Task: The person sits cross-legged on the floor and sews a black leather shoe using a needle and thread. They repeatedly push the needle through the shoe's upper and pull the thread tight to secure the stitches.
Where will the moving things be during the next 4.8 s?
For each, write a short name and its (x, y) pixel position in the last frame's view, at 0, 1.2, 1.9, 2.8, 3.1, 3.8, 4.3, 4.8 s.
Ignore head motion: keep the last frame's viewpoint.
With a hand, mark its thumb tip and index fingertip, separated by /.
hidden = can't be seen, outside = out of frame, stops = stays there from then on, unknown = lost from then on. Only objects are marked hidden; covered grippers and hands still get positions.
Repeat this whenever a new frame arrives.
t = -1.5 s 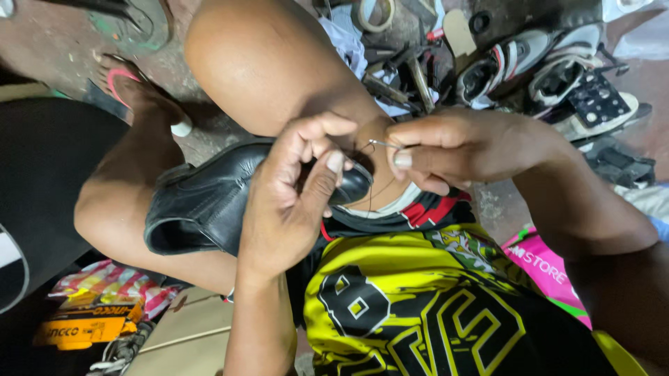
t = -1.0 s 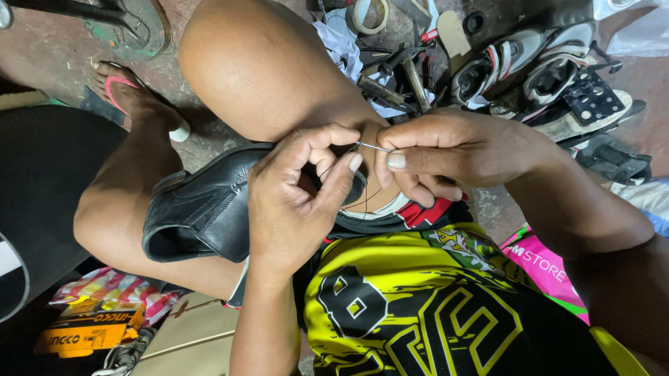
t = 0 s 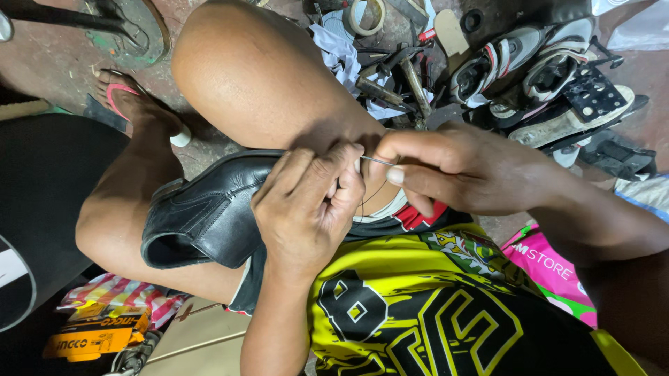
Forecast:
black leather shoe: (232, 206) (228, 208) (228, 206) (226, 210) (224, 209) (214, 213) (228, 209) (232, 214)
wooden-handled sewing awl: (394, 165) (393, 158) (386, 164) (388, 166) (387, 160) (387, 168) (430, 139) (367, 51)
black thread: (366, 196) (367, 197) (365, 196) (365, 198) (361, 197) (335, 190) (382, 167) (383, 123)
left hand: (351, 157)/(352, 146) (351, 171)/(350, 155) (344, 168)/(341, 159) (345, 173)/(342, 167) (344, 169)/(337, 162) (306, 165)/(307, 137) (352, 194)/(351, 130) (373, 203)/(292, 113)
right hand: (394, 179)/(385, 179) (401, 159)/(384, 179) (397, 165)/(376, 181) (401, 174)/(364, 163) (404, 167)/(370, 155) (369, 189)/(361, 173) (415, 163)/(411, 167) (407, 98)/(406, 91)

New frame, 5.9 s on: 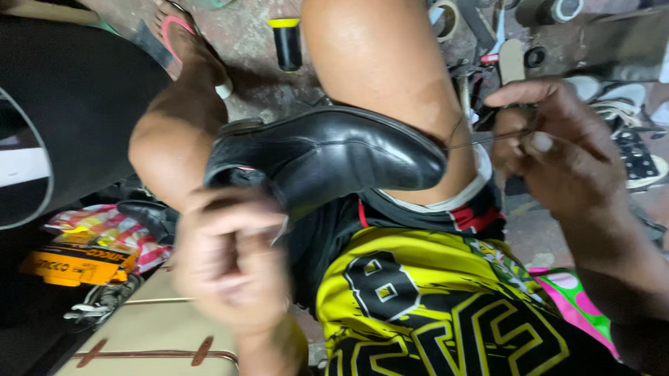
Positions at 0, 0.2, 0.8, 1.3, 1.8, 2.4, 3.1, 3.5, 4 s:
wooden-handled sewing awl: (528, 134) (479, 138) (472, 144) (467, 148) (469, 139) (472, 144) (480, 137) (479, 137) (473, 142)
black thread: (465, 141) (397, 166) (260, 217) (185, 226) (183, 215) (193, 206) (205, 223) (220, 219) (242, 186)
left hand: (280, 214)/(287, 193) (296, 246)/(265, 204) (243, 207)/(254, 208) (129, 227)/(115, 237) (229, 234)/(229, 217) (226, 225)/(220, 242) (254, 226)/(210, 211) (208, 243)/(200, 218) (258, 193)/(251, 192)
right hand: (526, 131)/(488, 105) (450, 176)/(449, 114) (425, 187)/(431, 128) (415, 183)/(427, 139) (426, 182)/(433, 130) (430, 186)/(435, 133) (440, 174)/(453, 123) (441, 177)/(451, 124) (435, 188)/(443, 131)

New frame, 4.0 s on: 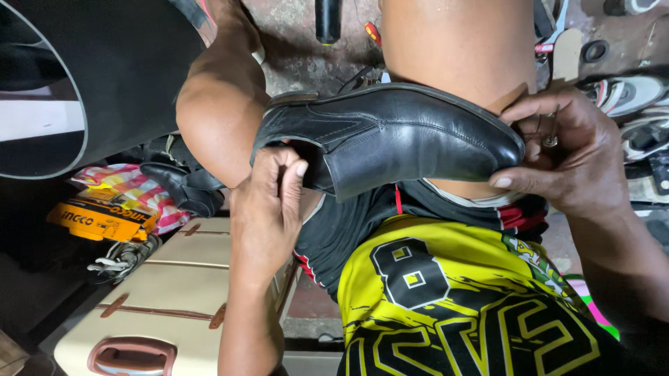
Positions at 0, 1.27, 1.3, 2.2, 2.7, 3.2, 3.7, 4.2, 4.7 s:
black leather shoe: (385, 139) (364, 152) (365, 150) (366, 154) (382, 144) (398, 139) (384, 144) (376, 150) (384, 158)
wooden-handled sewing awl: (550, 139) (516, 163) (515, 163) (510, 155) (562, 151) (550, 107) (557, 112) (566, 117) (574, 122)
black thread: (287, 151) hidden hidden (279, 181) (270, 195) (270, 195) (270, 195) (272, 196) (487, 156)
left hand: (305, 161)/(296, 159) (234, 154)/(253, 180) (231, 154)/(251, 180) (300, 178)/(271, 210) (432, 212)/(420, 164) (515, 186)/(487, 110) (501, 198)/(480, 126) (281, 199)/(258, 226) (176, 203)/(117, 203)
right hand: (494, 183)/(515, 123) (462, 207)/(479, 126) (461, 204)/(478, 127) (450, 186)/(475, 133) (529, 165)/(532, 166) (521, 106)/(515, 129) (515, 127)/(521, 130) (464, 134)/(502, 146) (569, 113)/(560, 134)

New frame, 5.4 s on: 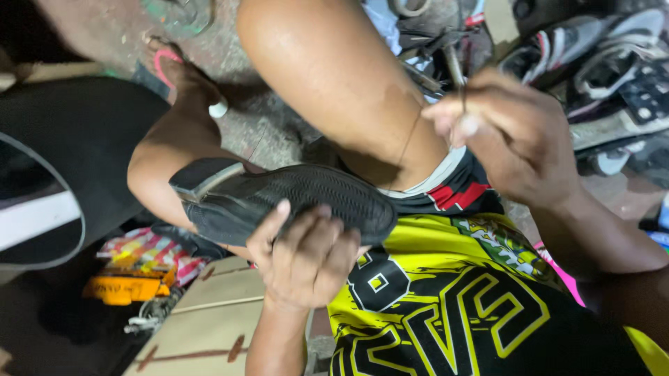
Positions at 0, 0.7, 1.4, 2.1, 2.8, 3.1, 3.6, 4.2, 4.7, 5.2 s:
black leather shoe: (282, 204) (265, 216) (264, 216) (268, 185) (262, 169) (261, 170) (278, 158) (275, 173) (284, 174) (275, 168)
wooden-handled sewing awl: (464, 110) (408, 187) (353, 263) (390, 175) (392, 169) hidden hidden hidden (411, 166) hidden
black thread: (406, 151) (406, 151) (406, 151) (406, 151) (406, 151) (406, 151) (319, 176) (201, 209) (320, 164) (416, 128)
left hand: (365, 236)/(352, 235) (326, 271)/(319, 275) (327, 260)/(316, 282) (379, 209)/(368, 172) (383, 201)/(373, 157) (387, 198)/(377, 150) (241, 210)/(219, 198) (269, 250)/(263, 184) (284, 239)/(290, 182) (295, 232)/(308, 162)
right hand: (464, 118)/(441, 112) (397, 245)/(367, 246) (396, 277)/(352, 261) (420, 171)/(388, 170) (430, 171)/(399, 171) (423, 172)/(396, 163) (454, 171)/(410, 155) (447, 160)/(401, 149) (445, 166)/(429, 152) (420, 165)/(399, 159)

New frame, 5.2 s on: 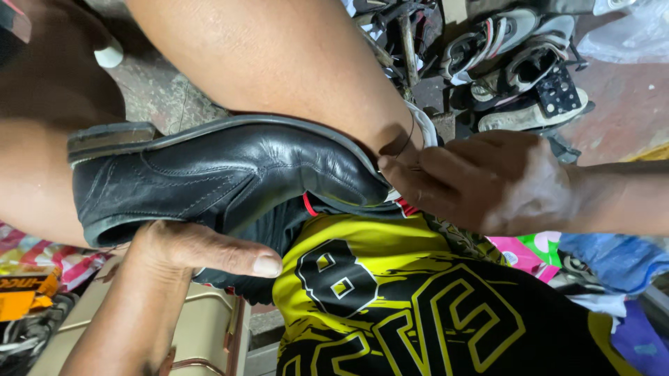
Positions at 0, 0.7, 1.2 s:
black leather shoe: (228, 178) (217, 177) (213, 177)
left hand: (264, 263)/(271, 170) (263, 259)/(270, 159) (262, 257)/(264, 156)
right hand: (407, 179)/(386, 174) (400, 175)/(374, 171) (390, 177)/(381, 169)

